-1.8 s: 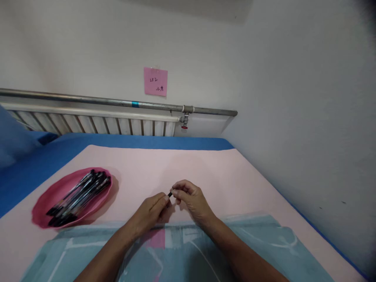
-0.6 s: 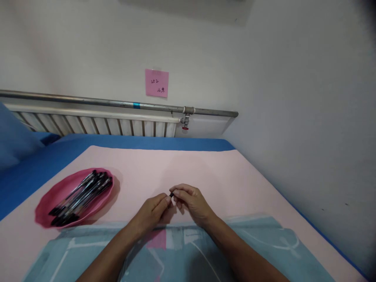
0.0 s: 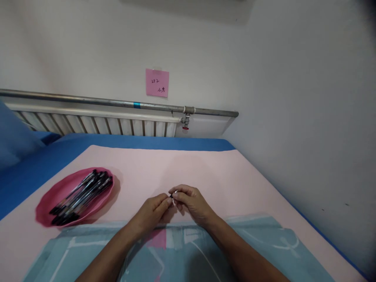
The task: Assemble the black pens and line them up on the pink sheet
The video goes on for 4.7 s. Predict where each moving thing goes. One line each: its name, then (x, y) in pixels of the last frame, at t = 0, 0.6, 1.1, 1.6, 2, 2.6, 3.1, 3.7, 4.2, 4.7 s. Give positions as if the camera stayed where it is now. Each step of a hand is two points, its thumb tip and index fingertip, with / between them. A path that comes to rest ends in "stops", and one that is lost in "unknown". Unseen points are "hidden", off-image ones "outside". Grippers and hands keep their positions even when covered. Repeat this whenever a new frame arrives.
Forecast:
black gel pen: (171, 197) (171, 197) (170, 198) (169, 196) (170, 196) (170, 194) (156, 189) (166, 197) (168, 200) (169, 199)
clear pen cap with black clip: hidden hidden hidden (167, 210) (167, 210) (167, 210) (164, 215) (176, 192) (176, 197) (179, 188)
left hand: (171, 198)/(168, 211) (171, 197)/(168, 210) (172, 201)/(168, 211) (169, 200)/(170, 207) (169, 199)/(170, 208) (169, 200)/(171, 201) (159, 190)/(161, 194) (166, 198)/(167, 207) (168, 202)/(169, 210) (172, 202)/(172, 208)
right hand: (173, 193)/(170, 192) (173, 193)/(170, 192) (175, 188)/(176, 194) (177, 184)/(178, 192) (178, 184)/(178, 190) (178, 183)/(180, 190) (169, 213)/(163, 212) (179, 185)/(176, 191) (178, 191)/(176, 195) (177, 184)/(173, 188)

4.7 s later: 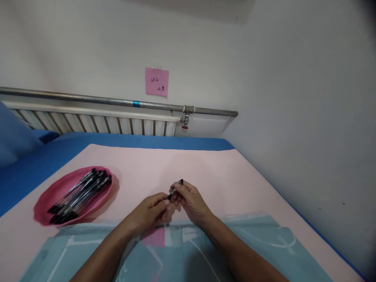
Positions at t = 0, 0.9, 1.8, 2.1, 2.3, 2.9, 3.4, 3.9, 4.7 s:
black gel pen: (167, 198) (169, 194) (142, 179) (88, 173) (82, 177) (83, 177) hidden hidden hidden
clear pen cap with black clip: (177, 187) (176, 185) (149, 171) (93, 168) (87, 172) hidden hidden hidden hidden
left hand: (171, 200)/(171, 207) (172, 197)/(173, 203) (142, 181)/(145, 181) (85, 177)/(87, 177) (75, 182)/(76, 180) (81, 178)/(80, 186) (80, 179)/(78, 189) (126, 176)/(126, 170) (162, 191)/(162, 191)
right hand: (175, 183)/(172, 187) (172, 184)/(170, 191) (169, 185)/(166, 191) (165, 190)/(165, 196) (164, 192)/(165, 198) (164, 195)/(165, 201) (164, 196)/(165, 202) (165, 197)/(166, 203) (171, 200)/(170, 202)

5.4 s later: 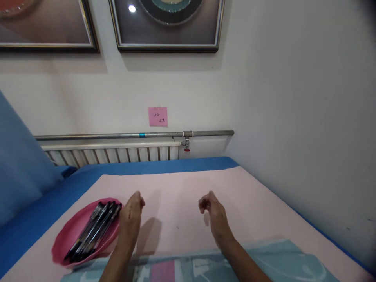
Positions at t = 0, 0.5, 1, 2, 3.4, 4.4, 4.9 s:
left hand: (143, 194)/(146, 207) (130, 196)/(137, 210) (138, 194)/(141, 212) (138, 194)/(143, 211) (103, 215)/(99, 217) stops

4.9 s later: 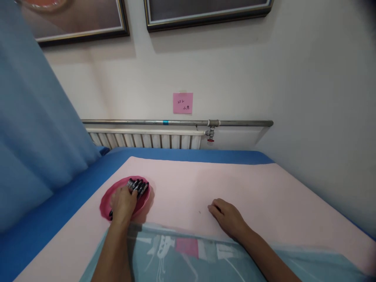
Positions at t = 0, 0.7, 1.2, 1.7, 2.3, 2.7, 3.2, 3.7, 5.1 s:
black gel pen with clear barrel: hidden hidden (168, 199) (210, 213) (209, 205) (209, 206) (200, 207) (202, 205) (201, 203)
clear pen cap with black clip: hidden hidden (172, 181) (213, 195) (210, 197) (209, 197) (216, 191) (213, 196) (210, 194)
left hand: (135, 189)/(132, 192) (134, 189)/(133, 189) (172, 185)/(170, 188) (213, 200)/(212, 207) (214, 199)/(211, 211) (212, 202)/(212, 212) (204, 203)/(207, 206) (205, 203)/(203, 212) (203, 202)/(202, 211)
right hand: (210, 204)/(215, 214) (209, 205)/(214, 214) (209, 203)/(214, 212) (210, 190)/(203, 196) (211, 191)/(204, 200) (210, 189)/(203, 196) (211, 192)/(212, 193) (202, 194)/(206, 199) (201, 194)/(206, 198)

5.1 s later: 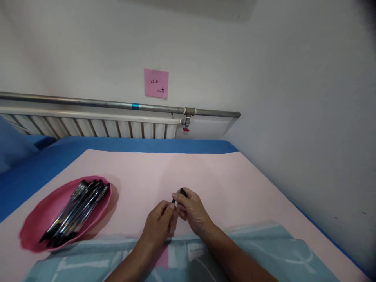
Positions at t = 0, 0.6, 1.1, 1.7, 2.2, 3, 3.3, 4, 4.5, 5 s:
black gel pen with clear barrel: (173, 204) (173, 203) (172, 204) (174, 205) (172, 203) (172, 205) (174, 208) (130, 198) (108, 208) (108, 208)
thin black ink refill: hidden hidden hidden hidden hidden (176, 198) (181, 195) (187, 193) (172, 204) (143, 198)
clear pen cap with black clip: (183, 192) (183, 191) (182, 193) (183, 192) (184, 191) (184, 190) (195, 183) (203, 183) (183, 191) (192, 189)
small silver pen tip: hidden hidden hidden hidden hidden (176, 195) (188, 185) (194, 187) (173, 196) (183, 191)
left hand: (176, 202)/(174, 212) (176, 203)/(175, 213) (174, 204)/(173, 213) (175, 205)/(174, 216) (173, 204)/(172, 215) (173, 205)/(172, 215) (174, 208)/(173, 217) (127, 201)/(126, 202) (171, 212)/(170, 217) (140, 203)/(139, 207)
right hand: (173, 193)/(179, 196) (176, 191)/(176, 193) (173, 194)/(177, 197) (175, 193)/(176, 194) (174, 193)/(176, 195) (178, 191)/(178, 190) (188, 182)/(188, 181) (194, 178)/(196, 180) (175, 190)/(177, 191) (183, 185)/(185, 188)

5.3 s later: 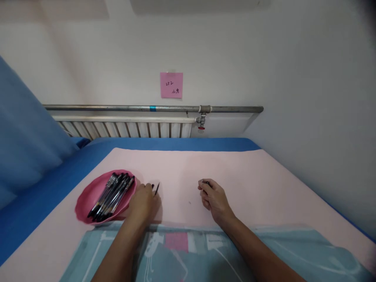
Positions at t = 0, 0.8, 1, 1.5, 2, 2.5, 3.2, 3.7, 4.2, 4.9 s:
thin black ink refill: (157, 190) (137, 197) (137, 197) (137, 197) (137, 197) (137, 197) (137, 197) (137, 197) (137, 197) hidden
clear pen cap with black clip: (207, 183) (193, 193) (190, 198) (187, 201) (179, 197) (136, 200) stops
small silver pen tip: (201, 182) (183, 193) (179, 198) (158, 207) (138, 216) stops
left hand: (154, 193)/(151, 192) (175, 191)/(176, 197) (183, 194)/(182, 199) (153, 197)/(156, 196) (177, 210)/(179, 212) (189, 239)/(188, 245) (153, 205)/(155, 201) (137, 202)/(143, 199) (134, 224)/(136, 228) (134, 221)/(131, 220)
right hand: (199, 182)/(201, 184) (188, 193)/(187, 194) (184, 198)/(183, 199) (182, 200)/(179, 199) (180, 200)/(177, 192) (172, 204)/(168, 199) (176, 199)/(173, 198) (176, 201)/(173, 201) (167, 193)/(164, 195) (139, 186)/(135, 185)

